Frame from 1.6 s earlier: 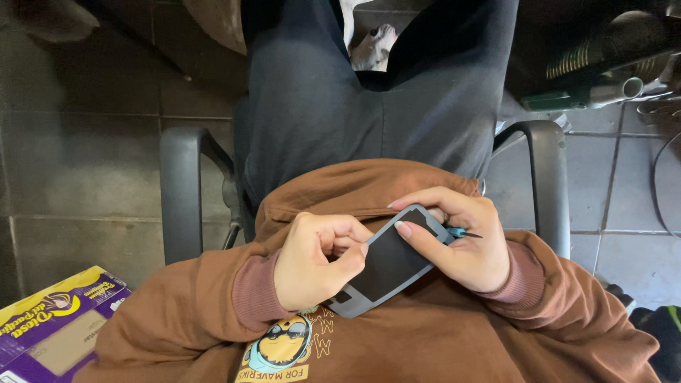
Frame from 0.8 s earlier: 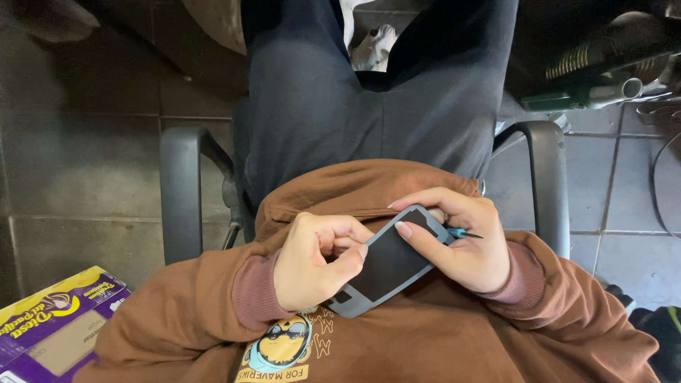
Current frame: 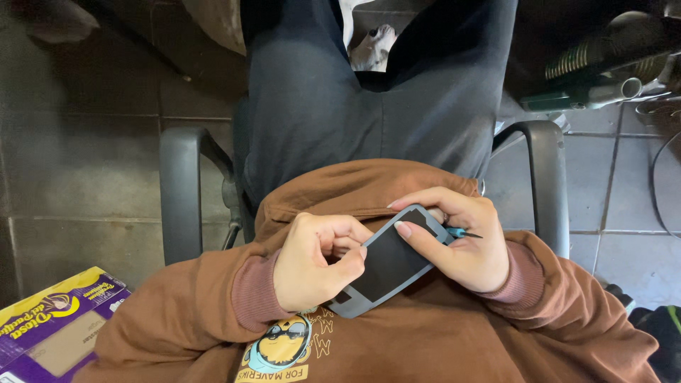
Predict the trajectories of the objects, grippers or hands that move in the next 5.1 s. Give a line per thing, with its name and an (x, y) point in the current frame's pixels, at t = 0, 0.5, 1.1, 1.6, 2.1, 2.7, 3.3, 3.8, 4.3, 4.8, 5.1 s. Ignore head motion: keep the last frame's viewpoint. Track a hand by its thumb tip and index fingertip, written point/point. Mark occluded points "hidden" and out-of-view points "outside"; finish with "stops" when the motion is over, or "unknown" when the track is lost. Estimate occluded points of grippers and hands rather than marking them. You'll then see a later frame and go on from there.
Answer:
gray phone back cover: (385, 263) (384, 263) (384, 262) (385, 262) (385, 262) (392, 252) (406, 250) (400, 248) (398, 250) (394, 253) (393, 254)
small blue-handled screwdriver: (454, 232) (454, 231) (454, 231) (454, 232) (454, 232) (467, 210) (493, 174) (413, 248) (410, 246) (406, 249) (405, 250)
left hand: (364, 256)/(376, 258) (361, 253)/(373, 257) (361, 256)/(375, 259) (362, 256)/(374, 259) (362, 255)/(375, 258) (366, 230)/(388, 240) (385, 241)/(387, 249) (380, 233)/(374, 251) (371, 245)/(379, 252) (371, 250)/(367, 260) (369, 249)/(367, 259)
right hand: (399, 224)/(392, 209) (398, 225)/(391, 209) (399, 225)/(392, 210) (400, 226)/(393, 211) (399, 226)/(393, 210) (410, 208)/(412, 165) (468, 179)/(479, 151) (428, 241)/(412, 241) (424, 241)/(409, 242) (414, 251)/(405, 243) (420, 249)/(408, 241)

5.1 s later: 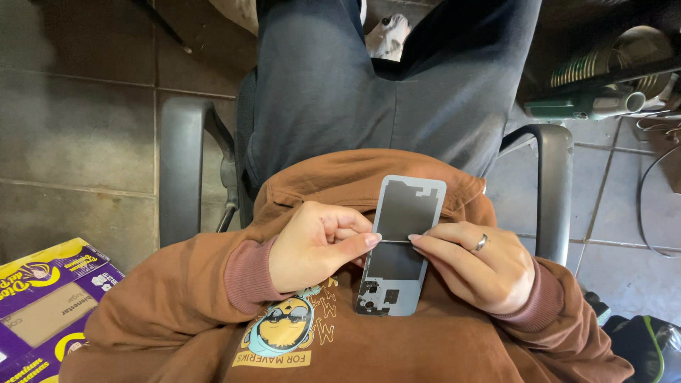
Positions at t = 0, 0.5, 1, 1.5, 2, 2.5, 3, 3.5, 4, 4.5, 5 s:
left hand: (378, 239)/(374, 249) (376, 234)/(370, 251) (375, 230)/(380, 247) stops
right hand: (431, 243)/(420, 234) (439, 238)/(413, 233) (421, 240)/(415, 236) (427, 239)/(416, 236) (435, 239)/(412, 235) (426, 238)/(415, 233) (427, 235)/(414, 235) (437, 233)/(411, 230) (427, 238)/(410, 235) (426, 240)/(412, 239) (412, 244)/(411, 237)

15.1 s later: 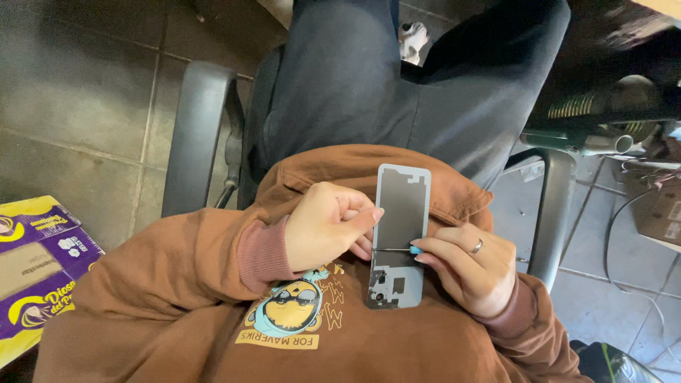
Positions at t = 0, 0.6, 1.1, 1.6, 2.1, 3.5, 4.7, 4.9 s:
right hand: (422, 250)/(419, 242) (408, 258)/(422, 250) (415, 252)/(423, 246) (417, 253)/(417, 244) (421, 253)/(417, 245) (413, 251)/(413, 245) (413, 262)/(411, 253) (419, 252)/(407, 245)

